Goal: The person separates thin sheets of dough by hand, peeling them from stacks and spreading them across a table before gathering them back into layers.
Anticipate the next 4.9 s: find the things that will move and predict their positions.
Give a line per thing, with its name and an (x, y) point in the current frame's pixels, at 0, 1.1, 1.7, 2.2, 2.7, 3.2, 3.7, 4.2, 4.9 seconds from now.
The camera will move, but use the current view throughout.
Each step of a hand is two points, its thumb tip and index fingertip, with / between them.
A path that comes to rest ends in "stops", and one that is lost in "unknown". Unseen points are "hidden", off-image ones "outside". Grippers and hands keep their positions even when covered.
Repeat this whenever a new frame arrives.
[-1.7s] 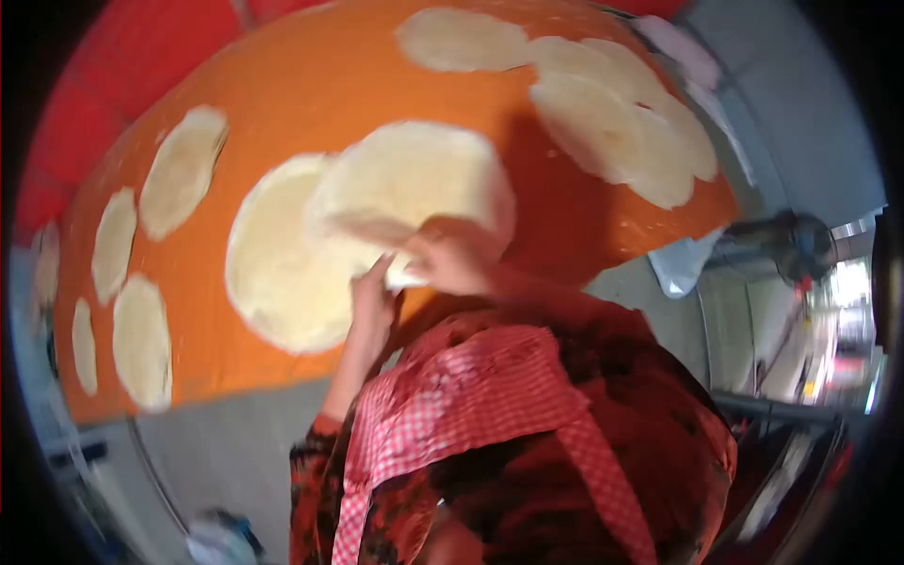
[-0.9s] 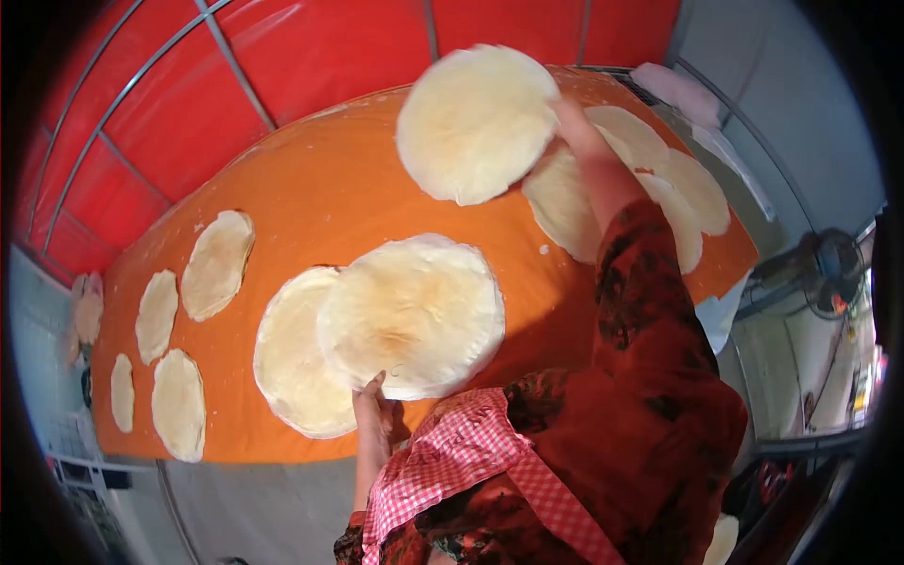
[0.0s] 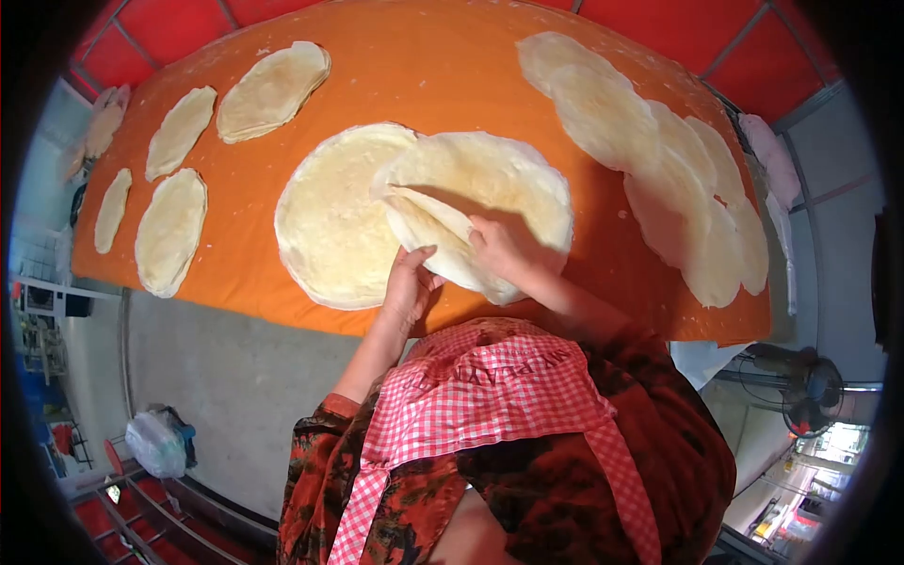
small stack of dough sheets: (477, 215) (454, 225) (457, 230) (487, 227) (477, 245) (496, 228) (499, 218) (474, 222) (476, 227)
thin dough sheet: (473, 205) (461, 212) (461, 212) (503, 67) (581, 177) (603, 253) (638, 270) stops
thin dough sheet: hidden hidden hidden hidden hidden hidden (491, 213) (480, 215) (548, 120)
left hand: (434, 247)/(430, 231) (402, 254)/(417, 243) (421, 256)/(421, 251) (422, 256)/(416, 255) (424, 259)/(419, 243) (423, 260)/(418, 244) (418, 244)/(432, 237) (436, 254)/(439, 246) (430, 272)/(434, 264)
right hand: (470, 231)/(464, 223) (426, 243)/(428, 237) (455, 196)/(457, 190) (459, 9)/(459, 3) (721, 188)/(705, 170) (683, 261)/(682, 261) (488, 281)/(494, 242) (466, 258)/(466, 255) (579, 66)/(577, 77)

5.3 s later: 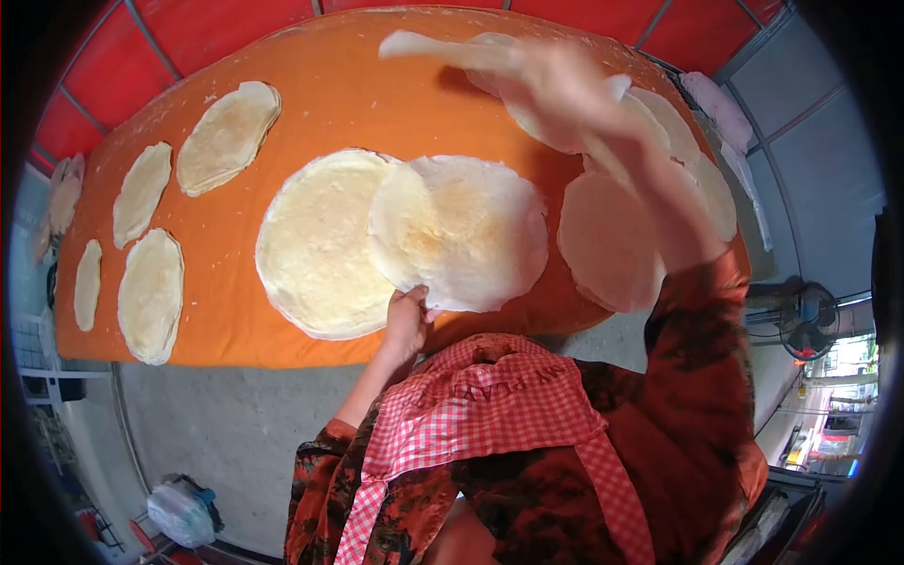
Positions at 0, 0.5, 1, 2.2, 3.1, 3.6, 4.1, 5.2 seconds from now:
small stack of dough sheets: (458, 233) (463, 223) (516, 132) (535, 173) stops
round stack of dough sheets: (336, 243) (336, 243) (336, 243) (357, 241) (283, 228) (287, 228) (287, 229) (274, 230)
thin dough sheet: (508, 68) (576, 109) hidden hidden hidden hidden hidden hidden
thin dough sheet: hidden hidden hidden hidden hidden (228, 231) (233, 235) (213, 251)
left hand: (422, 287)/(424, 280) (426, 277)/(429, 271) (334, 317)/(328, 312) (223, 335)/(222, 328) (202, 287)/(219, 262) (219, 279)/(231, 267) (229, 282)/(238, 273) (217, 289)/(229, 276)
right hand: (515, 73)/(518, 71) (457, 292)/(450, 275) (613, 92)/(606, 91) (403, 230)/(410, 219) (331, 219)/(317, 213) (235, 289)/(235, 271) (254, 256)/(257, 257) (212, 277)/(217, 266)

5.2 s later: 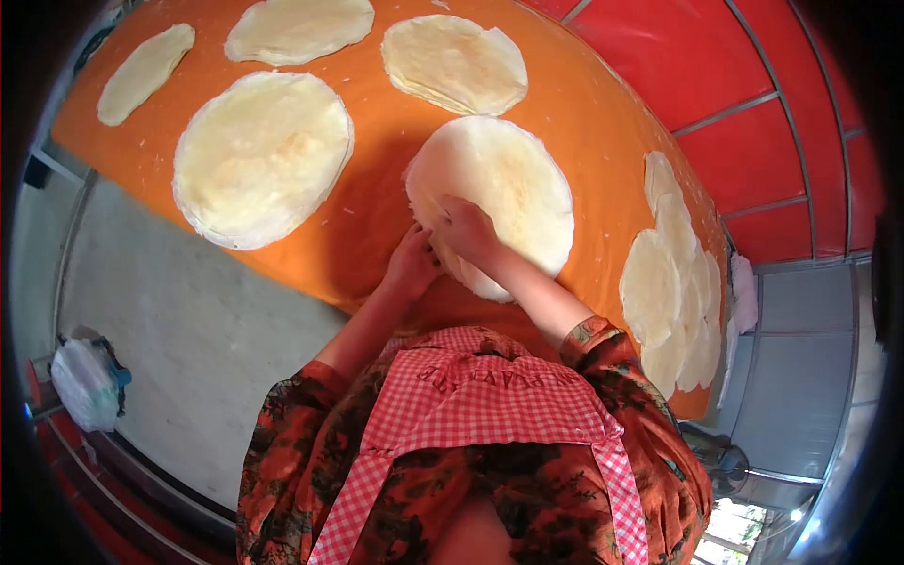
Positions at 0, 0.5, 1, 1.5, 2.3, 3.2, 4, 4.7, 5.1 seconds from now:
round stack of dough sheets: (490, 206) (489, 208) (495, 209) (506, 210) (491, 208) (513, 205) (472, 201) (475, 213) (489, 216)
thin dough sheet: (490, 205) (490, 206) (494, 205) (542, 208) (617, 193) (640, 196) stops
thin dough sheet: hidden hidden hidden hidden hidden hidden (473, 198) (494, 195) (641, 199)
left hand: (424, 229)/(436, 221) (435, 230)/(439, 219) (433, 237)/(437, 229) (429, 233)/(430, 221) (435, 233)/(428, 222) (419, 228)/(430, 217) (408, 229)/(414, 210) (414, 240)/(411, 220) (420, 243)/(420, 218)
right hand: (435, 214)/(440, 204) (441, 217)/(443, 219) (448, 218)/(441, 210) (617, 158)/(608, 159) (656, 223)/(657, 221) (555, 238)/(554, 225) (434, 239)/(438, 227) (469, 210)/(463, 206) (685, 231)/(685, 222)

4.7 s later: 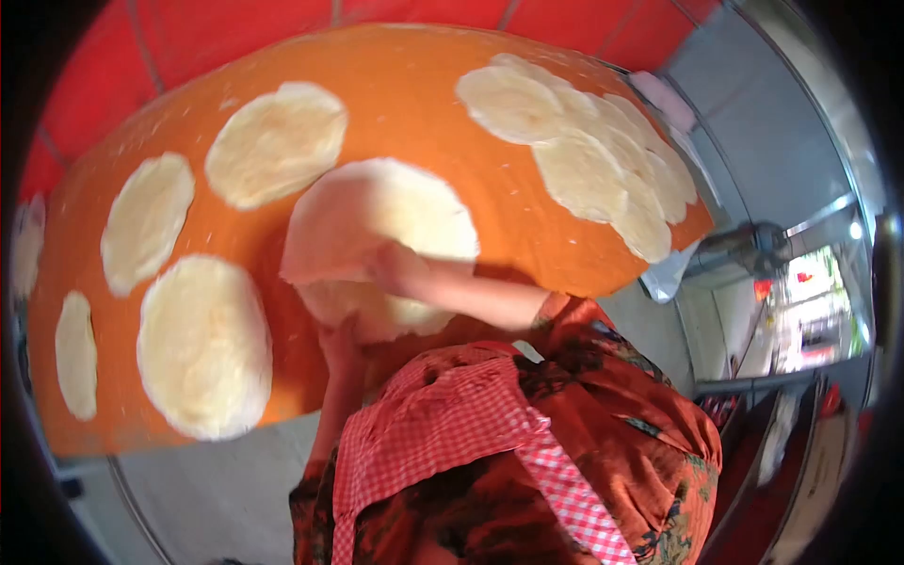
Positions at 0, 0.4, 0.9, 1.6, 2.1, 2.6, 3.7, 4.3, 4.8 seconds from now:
thin dough sheet: (381, 230) (496, 122) (500, 160) (581, 219) stops
thin dough sheet: hidden hidden hidden (377, 250) (390, 206) (442, 70) (510, 105) stops
thin dough sheet: hidden hidden hidden hidden hidden hidden (384, 216) (402, 192) (427, 58)
left hand: (354, 316)/(341, 302) (359, 318)/(344, 298) (355, 314)/(340, 302) (348, 318)/(344, 298) (349, 313)/(351, 306) (344, 320)/(344, 308) (349, 310)/(353, 308) (362, 322)/(356, 313) (352, 307)/(346, 303)
right hand: (372, 260)/(367, 259) (562, 112)/(556, 104) (558, 160)/(558, 154) (426, 292)/(417, 263) (391, 180)/(379, 179) (415, 54)/(410, 53) (408, 179)/(410, 184) (384, 206)/(383, 202) (504, 31)/(501, 30)

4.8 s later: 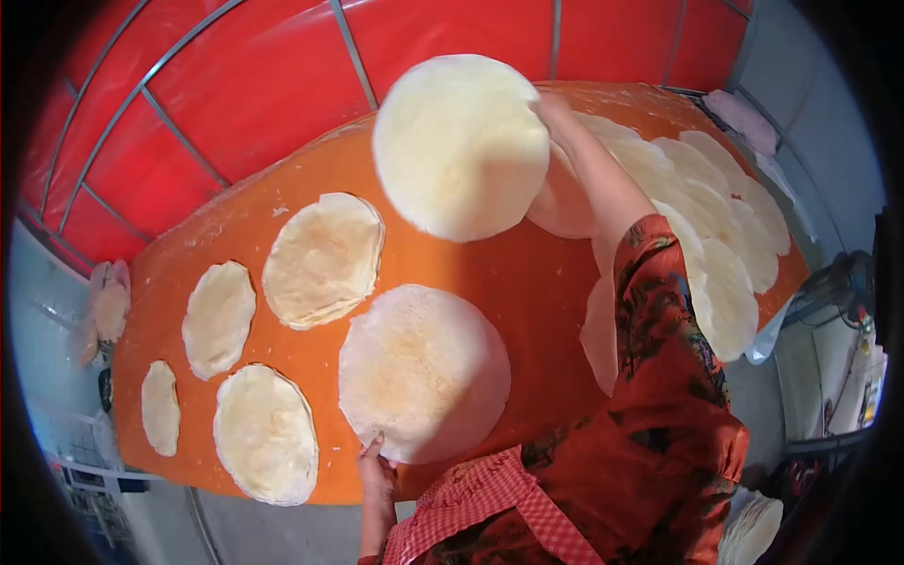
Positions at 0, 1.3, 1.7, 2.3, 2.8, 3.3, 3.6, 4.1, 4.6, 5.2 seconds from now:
round stack of dough sheets: (424, 373) (491, 256) (544, 264) (547, 265) (513, 269) (540, 185) (521, 198) (534, 266) (544, 269) (544, 269)
thin dough sheet: (460, 147) (469, 172) stops
left hand: (380, 437)/(378, 430) (350, 431)/(350, 430) stops
right hand: (525, 107)/(523, 105) (569, 200)/(560, 198) (614, 280)/(621, 280) (590, 286)/(605, 287) (482, 320)/(488, 300) (537, 130)/(530, 125) (581, 255)/(562, 247) (596, 236)/(599, 238) (442, 288)/(438, 283) (364, 266)/(369, 264)

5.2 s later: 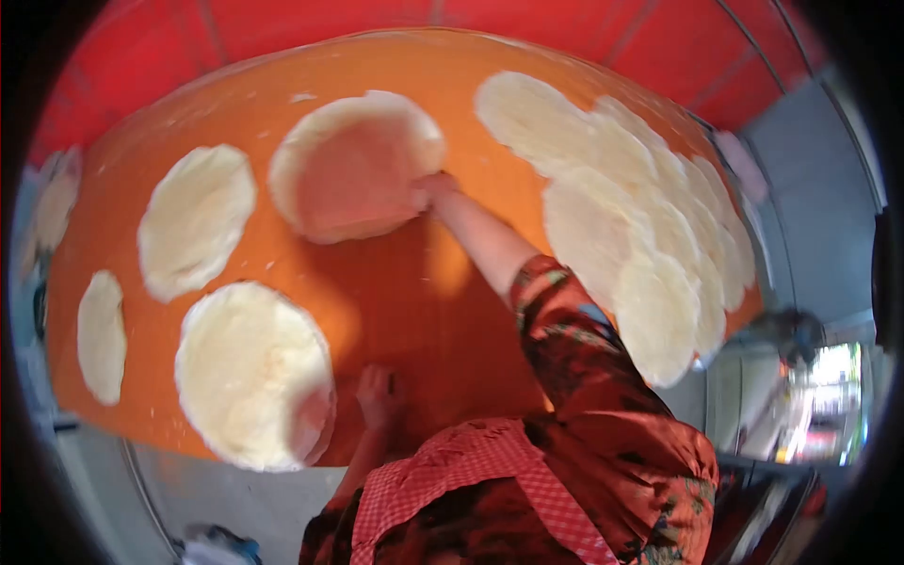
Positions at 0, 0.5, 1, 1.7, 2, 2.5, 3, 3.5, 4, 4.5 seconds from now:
ragged stack of dough sheets: (357, 167) (353, 167) (343, 115) (384, 355) (381, 362) (382, 352) (396, 329) (401, 332) (395, 335) (405, 328)
thin dough sheet: hidden hidden hidden hidden (392, 325) (393, 310) (400, 310) (412, 101) (456, 270) (595, 337)
left hand: (391, 378)/(390, 376) (392, 380)/(389, 376) (393, 381)/(389, 377) (315, 409)/(344, 375) (324, 407)/(363, 383) (369, 412)/(373, 382) (388, 404)/(390, 389) (376, 402)/(381, 384) (367, 400)/(372, 383) (327, 410)/(357, 379)
right hand: (409, 181)/(413, 181) (409, 177)/(413, 173) (356, 70)/(344, 55) (395, 431)/(391, 400) (396, 408)/(395, 394) (400, 382)/(401, 383) (401, 399)/(387, 385) (447, 250)/(442, 234) (534, 321)/(526, 304) (652, 385)/(658, 382)

